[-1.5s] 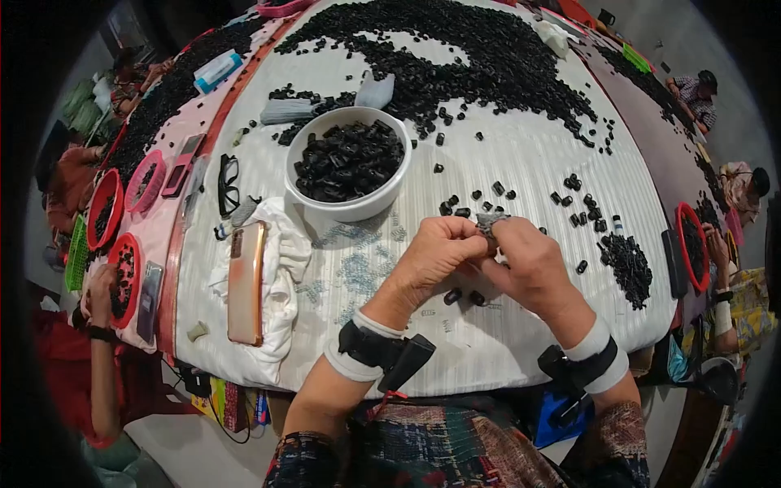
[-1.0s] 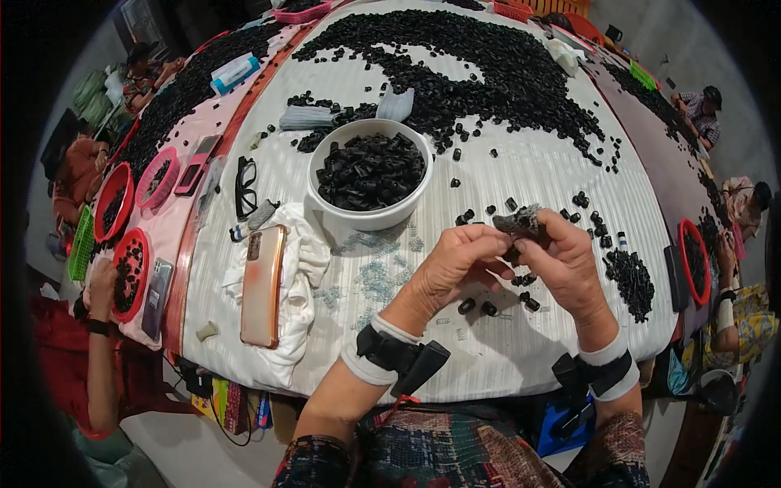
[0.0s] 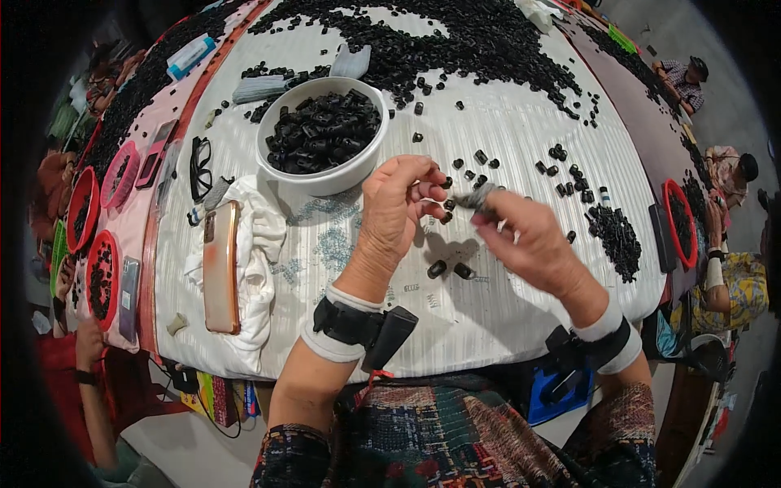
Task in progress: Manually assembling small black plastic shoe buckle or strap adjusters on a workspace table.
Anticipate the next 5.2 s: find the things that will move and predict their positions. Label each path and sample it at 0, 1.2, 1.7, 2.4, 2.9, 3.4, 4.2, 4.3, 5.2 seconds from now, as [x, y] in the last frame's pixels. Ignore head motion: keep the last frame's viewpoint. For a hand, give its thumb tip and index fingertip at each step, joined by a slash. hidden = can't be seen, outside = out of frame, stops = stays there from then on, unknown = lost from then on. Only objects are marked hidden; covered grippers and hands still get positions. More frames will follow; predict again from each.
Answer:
red plastic basket of black parts: [103, 281] [103, 281] [103, 281] [236, 259] [264, 248] [653, 172] [671, 149] stops
small black plastic buckle: [437, 268] [462, 180] [467, 177] [464, 183] [445, 186] [443, 178] [436, 168] [430, 168] [446, 165]
left hand: [422, 158]/[431, 168] [458, 185]/[461, 170] [459, 184]/[457, 173] [459, 187]/[458, 180] [446, 188]/[445, 181] [439, 181]/[440, 175] [430, 168]/[432, 171] [422, 167]/[424, 171] [444, 168]/[443, 165]
right hand: [483, 229]/[487, 216] [497, 246]/[503, 233] [469, 271]/[467, 258] [291, 294]/[295, 286] [384, 335]/[390, 318] [639, 199]/[641, 199] [612, 188]/[616, 171] [568, 216]/[567, 201] [507, 279]/[502, 271]

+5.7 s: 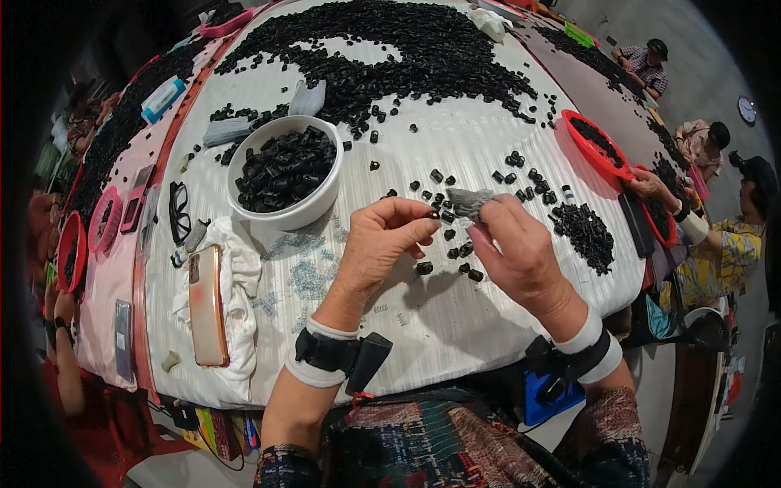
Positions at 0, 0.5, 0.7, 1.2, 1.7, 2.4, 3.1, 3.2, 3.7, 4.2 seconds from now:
small black plastic buckle: [433, 217] [432, 226] [439, 223] [440, 224] [441, 218] [438, 212] [421, 195] [421, 194] [427, 205] [441, 215]
left hand: [434, 222]/[429, 212] [443, 233]/[428, 238] [443, 231]/[432, 234] [441, 231]/[435, 229] [438, 226]/[439, 217] [433, 218]/[434, 210] [414, 202]/[416, 194] [414, 202]/[415, 194] [424, 213]/[422, 202] [436, 223]/[435, 216]
right hand: [482, 231]/[478, 214] [455, 232]/[450, 218] [460, 226]/[456, 214] [457, 226]/[449, 211] [454, 214]/[456, 201] [458, 214]/[458, 203] [469, 233]/[459, 225] [463, 236]/[454, 230] [468, 214]/[466, 200] [461, 205]/[462, 189]

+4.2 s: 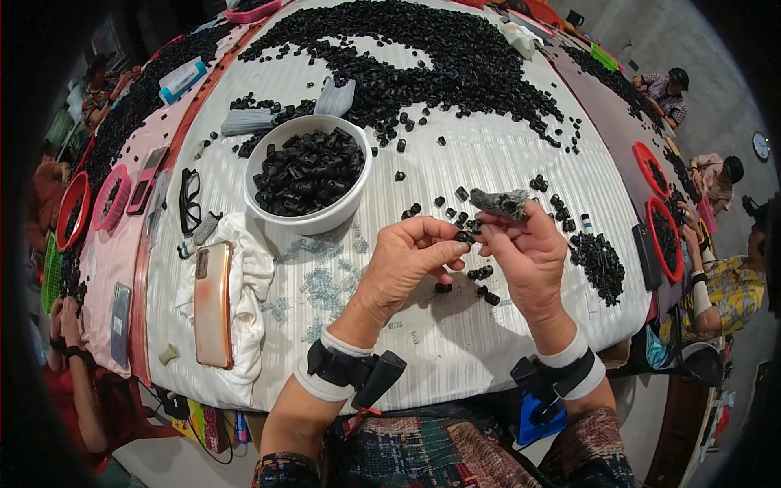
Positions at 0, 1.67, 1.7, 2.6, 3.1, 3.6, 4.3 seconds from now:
small black plastic buckle: [464, 237] [454, 245] [454, 245] [462, 251] [464, 251] [464, 254] hidden
left hand: [459, 245]/[457, 236] [449, 245]/[450, 244] [450, 246]/[451, 245] [457, 246]/[455, 253] [457, 247]/[457, 251] [459, 251]/[461, 252] [405, 196]/[443, 220]
right hand: [487, 230]/[489, 213] [448, 268]/[464, 238] [449, 267]/[465, 239] [463, 260]/[477, 250] [463, 258]/[477, 257] [464, 261]/[476, 251] [401, 153]/[403, 147]

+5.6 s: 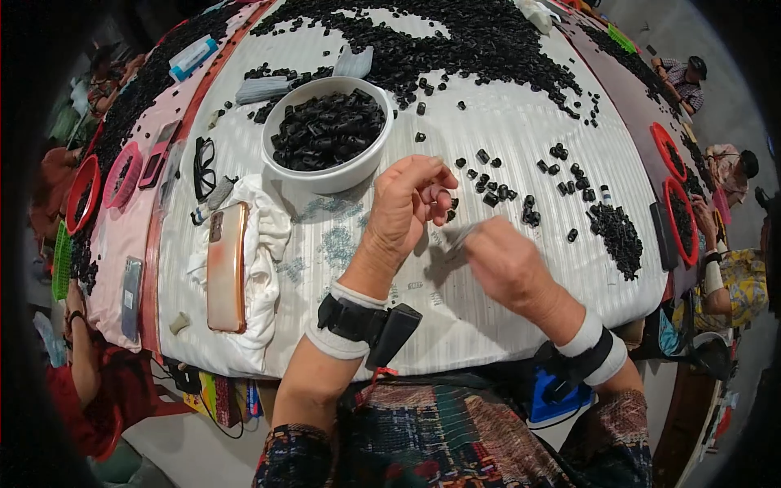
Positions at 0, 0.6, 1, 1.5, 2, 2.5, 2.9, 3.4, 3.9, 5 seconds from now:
small black plastic buckle: [466, 249] [466, 249] [466, 249] [466, 249] [479, 237] [463, 207] [467, 199] [472, 198] [480, 205] [482, 203]
left hand: [432, 158]/[440, 171] [417, 154]/[426, 168] [443, 166]/[447, 175] [454, 179]/[459, 185] [455, 177]/[457, 183] [464, 201]/[468, 202] [459, 191]/[463, 185] [470, 203]/[471, 193] [476, 214]/[475, 202] [478, 210]/[476, 203]
right hand: [477, 249]/[470, 239] [463, 268]/[457, 258] [533, 246]/[534, 229] [502, 238]/[496, 220] [486, 250]/[486, 231] [483, 227]/[486, 211] [569, 228]/[572, 217] [541, 252]/[539, 244] [514, 214]/[510, 194] [505, 211]/[500, 198]

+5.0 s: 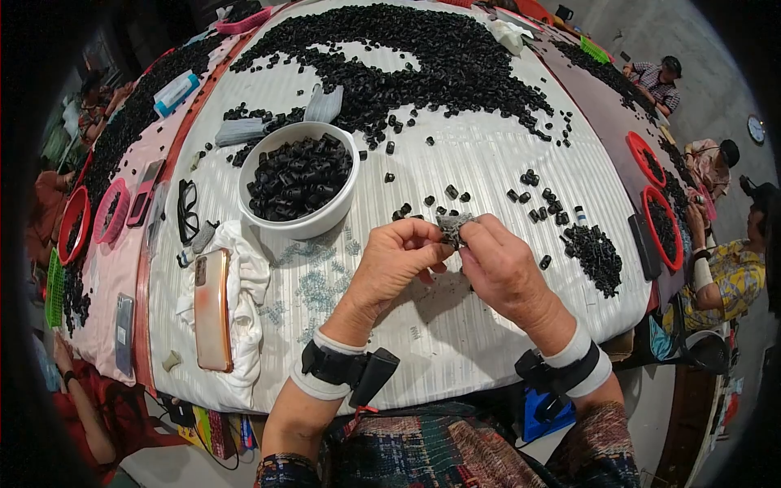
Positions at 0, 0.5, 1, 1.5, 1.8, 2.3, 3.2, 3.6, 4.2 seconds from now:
small black plastic buckle: [449, 242] [452, 246] [433, 212] [430, 215] [432, 215] [437, 224] [440, 227] [446, 231] [446, 235]
left hand: [447, 248]/[445, 240] [452, 254]/[453, 247] [432, 221]/[430, 213] [430, 222]/[427, 213] [432, 224]/[428, 215] [436, 231]/[434, 222] [439, 234]/[436, 224] [446, 239]/[445, 231] [448, 242]/[447, 238]
right hand: [473, 247]/[466, 236] [469, 249]/[467, 235] [476, 270]/[476, 260] [488, 267]/[482, 258] [481, 272]/[477, 265] [471, 273]/[463, 265] [474, 247]/[476, 236] [462, 227]/[472, 210] [461, 233]/[468, 222]

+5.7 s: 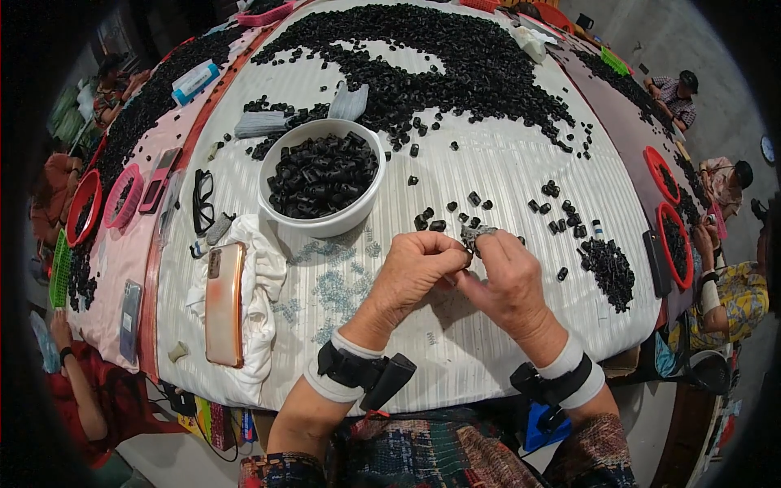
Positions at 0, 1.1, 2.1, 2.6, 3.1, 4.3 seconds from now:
small black plastic buckle: hidden hidden hidden [501, 281] [487, 263] [469, 253]
left hand: [463, 254]/[465, 256] [465, 248]/[471, 251] [435, 214]/[447, 220] [445, 224]/[448, 228] [474, 253]/[469, 250] [470, 262]/[468, 248]
right hand: [467, 272]/[480, 251] [481, 261]/[483, 239] [431, 168]/[436, 158] [520, 275]/[514, 260] [494, 274]/[493, 250] [509, 266]/[509, 250]

